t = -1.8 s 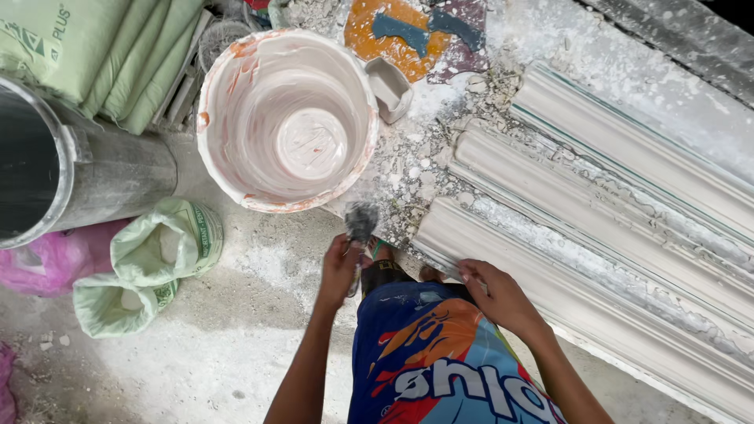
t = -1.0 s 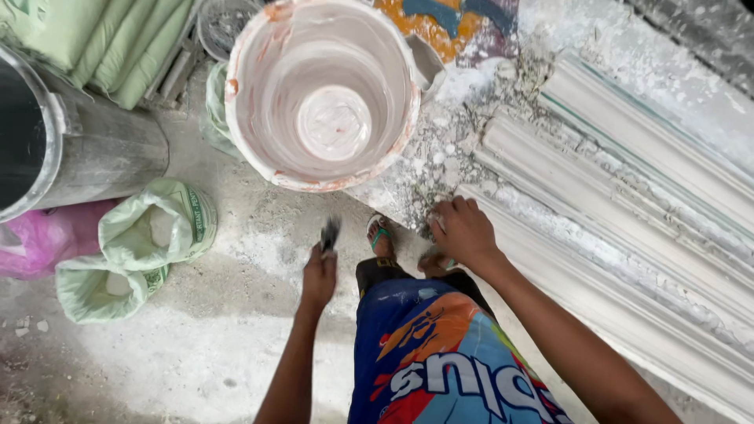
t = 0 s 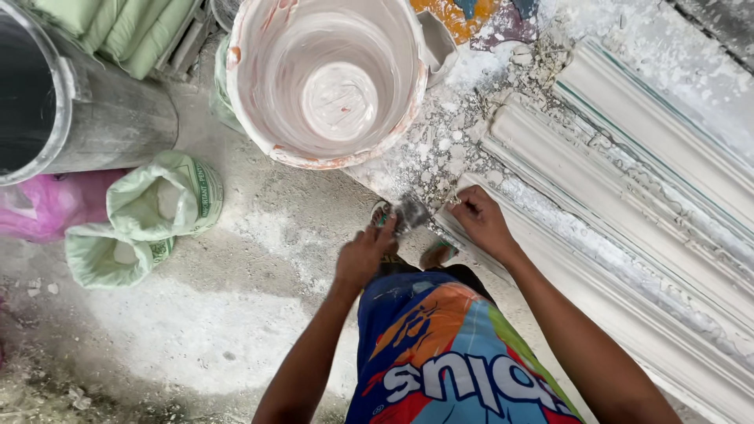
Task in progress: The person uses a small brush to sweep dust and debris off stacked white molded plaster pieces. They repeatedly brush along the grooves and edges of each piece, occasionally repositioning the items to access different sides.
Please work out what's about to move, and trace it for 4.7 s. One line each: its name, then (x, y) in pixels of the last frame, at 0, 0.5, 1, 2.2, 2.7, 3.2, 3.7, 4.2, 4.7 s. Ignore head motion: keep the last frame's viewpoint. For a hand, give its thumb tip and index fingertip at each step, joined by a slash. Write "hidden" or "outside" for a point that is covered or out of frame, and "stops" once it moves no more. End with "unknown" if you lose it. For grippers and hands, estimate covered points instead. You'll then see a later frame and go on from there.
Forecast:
metal putty knife with purple handle: (403, 220) (367, 183) (417, 186) (436, 144) (429, 126) (404, 142) (389, 222) (421, 226) (426, 218)
left hand: (392, 243)/(394, 216) (361, 215)/(355, 184) (409, 227)/(416, 204) (423, 177)/(431, 155) (418, 155)/(421, 143) (403, 181)/(404, 159) (379, 255)/(378, 232) (407, 242)/(414, 227) (409, 234)/(414, 224)
right hand: (448, 208)/(452, 206) (449, 211)/(454, 213) (452, 211)/(454, 212) (453, 208)/(453, 209) (455, 207)/(456, 208) (453, 209)/(452, 209) (459, 196)/(450, 200) (461, 188)/(446, 202) (455, 181)/(448, 202)

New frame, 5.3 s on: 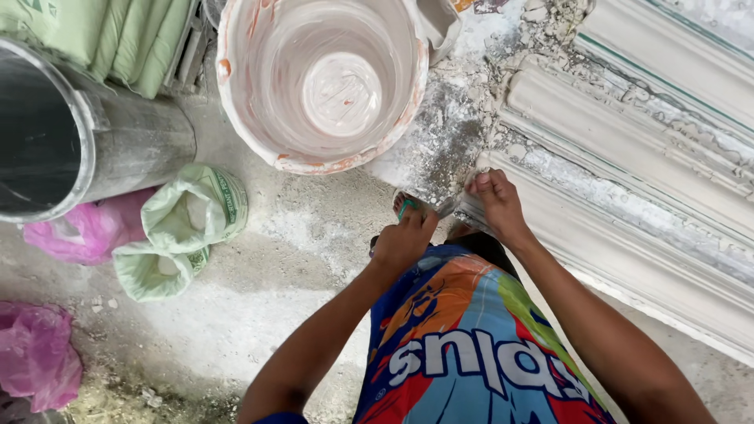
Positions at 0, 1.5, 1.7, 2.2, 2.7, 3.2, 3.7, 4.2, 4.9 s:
metal putty knife with purple handle: (442, 211) (473, 176) (476, 171) (438, 202) (459, 164) (464, 143) (481, 220) (563, 230) (623, 234)
left hand: (425, 228)/(432, 213) (447, 201)/(454, 180) (461, 196)/(464, 170) (466, 189)/(453, 193) (446, 192)/(455, 173) (452, 181)/(452, 152) (469, 241)/(462, 216) (540, 230)/(525, 207) (580, 236)/(584, 220)
right hand: (481, 170)/(468, 190) (494, 183)/(504, 196) (498, 183)/(505, 200) (487, 186)/(496, 199) (545, 195)/(552, 210) (596, 136)/(608, 182) (554, 180)/(568, 183) (577, 271)/(572, 231) (643, 255)/(619, 228)

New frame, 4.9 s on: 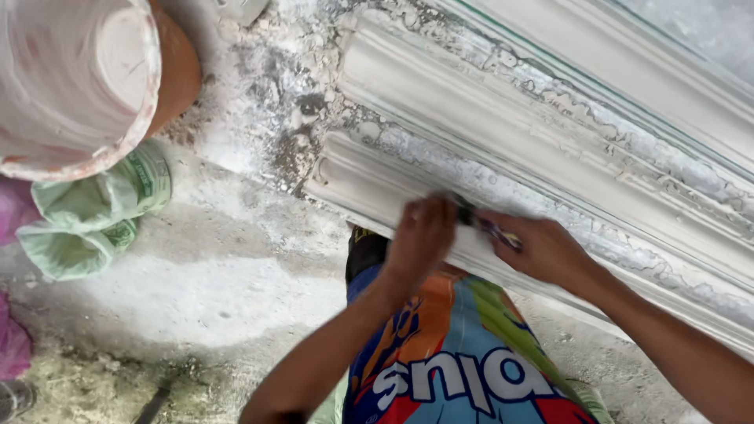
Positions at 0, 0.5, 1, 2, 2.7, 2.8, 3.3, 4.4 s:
metal putty knife with purple handle: (477, 219) (460, 216) (399, 184) (439, 182) (449, 196) (513, 229) (673, 301) outside
left hand: (445, 219)/(450, 200) (431, 209)/(434, 195) (363, 174)/(365, 169) (412, 205)/(426, 177) (438, 192)/(456, 185) (506, 223)/(523, 213) (671, 298)/(673, 297) outside
right hand: (492, 243)/(476, 212) (474, 242)/(461, 212) (410, 207)/(396, 170) (475, 277)/(507, 248) (571, 293)/(622, 321) (570, 292)/(621, 321) (561, 310)/(608, 313) outside

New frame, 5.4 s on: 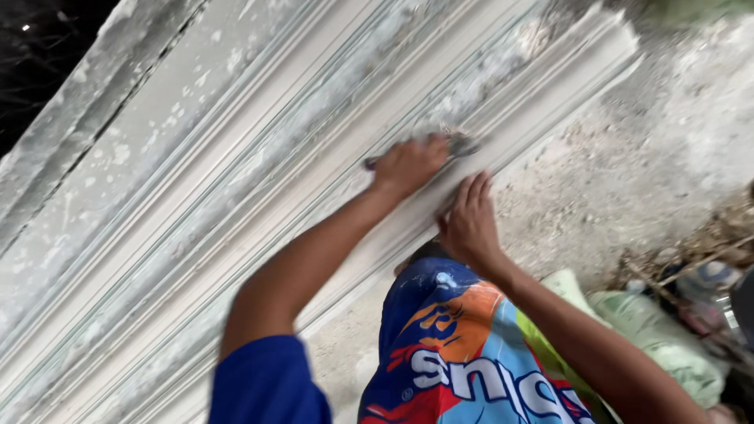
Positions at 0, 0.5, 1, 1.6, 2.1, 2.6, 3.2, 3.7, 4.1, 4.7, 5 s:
metal putty knife with purple handle: (441, 150) (455, 132) (568, 39) outside (711, 62) (687, 67) (711, 43) (655, 26) (654, 27) outside outside
left hand: (433, 153)/(440, 146) (447, 132)/(454, 125) (558, 43)/(559, 36) outside (590, 59)/(580, 57) (554, 65)/(551, 45) (555, 69)/(546, 49) (552, 64)/(552, 41) (552, 66)/(549, 41) outside outside
right hand: (431, 217)/(468, 174) (596, 106)/(621, 73) (619, 88)/(629, 53) (733, 11)/(698, 24) outside/(711, 57) (710, 79)/(686, 67) (742, 50)/(709, 47) (678, 33)/(655, 29) (675, 26)/(652, 30) outside outside

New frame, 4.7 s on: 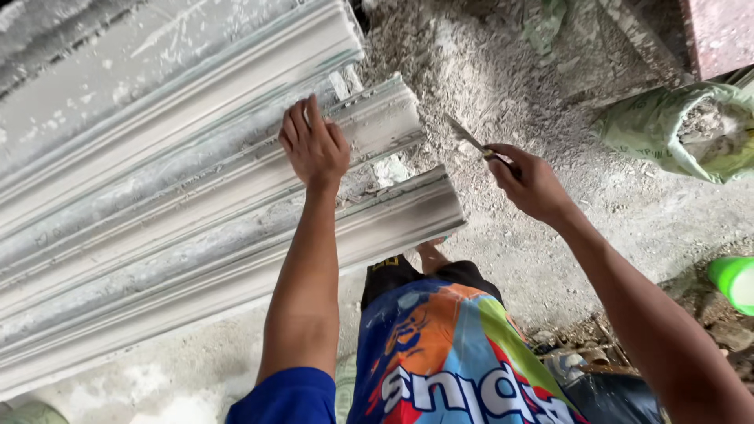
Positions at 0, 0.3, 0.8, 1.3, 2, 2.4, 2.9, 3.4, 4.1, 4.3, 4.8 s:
metal putty knife with purple handle: (483, 150) (478, 139) (453, 133) (449, 116) (431, 105) (442, 85) (495, 136) (472, 268) (276, 312) (263, 310) (256, 304)
left hand: (325, 121)/(312, 97) (327, 121)/(319, 96) (329, 121)/(320, 95) (327, 119)/(316, 94) (330, 121)/(318, 95) (327, 117)/(315, 92) (329, 121)/(315, 96) (421, 301)/(425, 294) (270, 341)/(275, 320) (250, 338)/(261, 321) (247, 333)/(253, 319)
right hand: (493, 166)/(487, 150) (483, 153)/(476, 138) (467, 143)/(461, 135) (469, 130)/(462, 120) (432, 117)/(428, 112) (455, 97)/(450, 92) (505, 149)/(499, 153) (482, 276)/(471, 260) (400, 224)/(398, 198) (401, 224)/(400, 201) (374, 231)/(387, 205)

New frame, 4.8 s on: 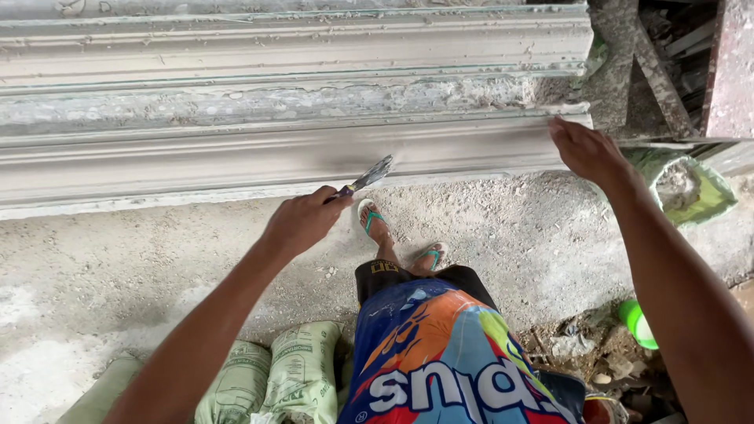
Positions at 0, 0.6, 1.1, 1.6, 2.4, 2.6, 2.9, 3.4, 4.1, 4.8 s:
metal putty knife with purple handle: (360, 183) (428, 180) (447, 178) (485, 173) (595, 175) (551, 189) (453, 202) (423, 178) (393, 174) (241, 188)
left hand: (335, 213)/(350, 198) (408, 215)/(418, 196) (425, 215)/(437, 195) (463, 199)/(476, 186) (590, 193)/(593, 189) (551, 217)/(550, 197) (484, 221)/(455, 210) (460, 174)/(426, 179) (451, 173)/(398, 177) (277, 201)/(246, 193)
right hand: (558, 126)/(551, 117) (557, 122)/(551, 117) (555, 110)/(554, 117) (552, 111)/(551, 110) (555, 117)/(560, 122) (573, 101)/(552, 108) (530, 143)/(515, 125) (448, 167)/(428, 146) (445, 164)/(427, 145) (430, 163)/(412, 148)

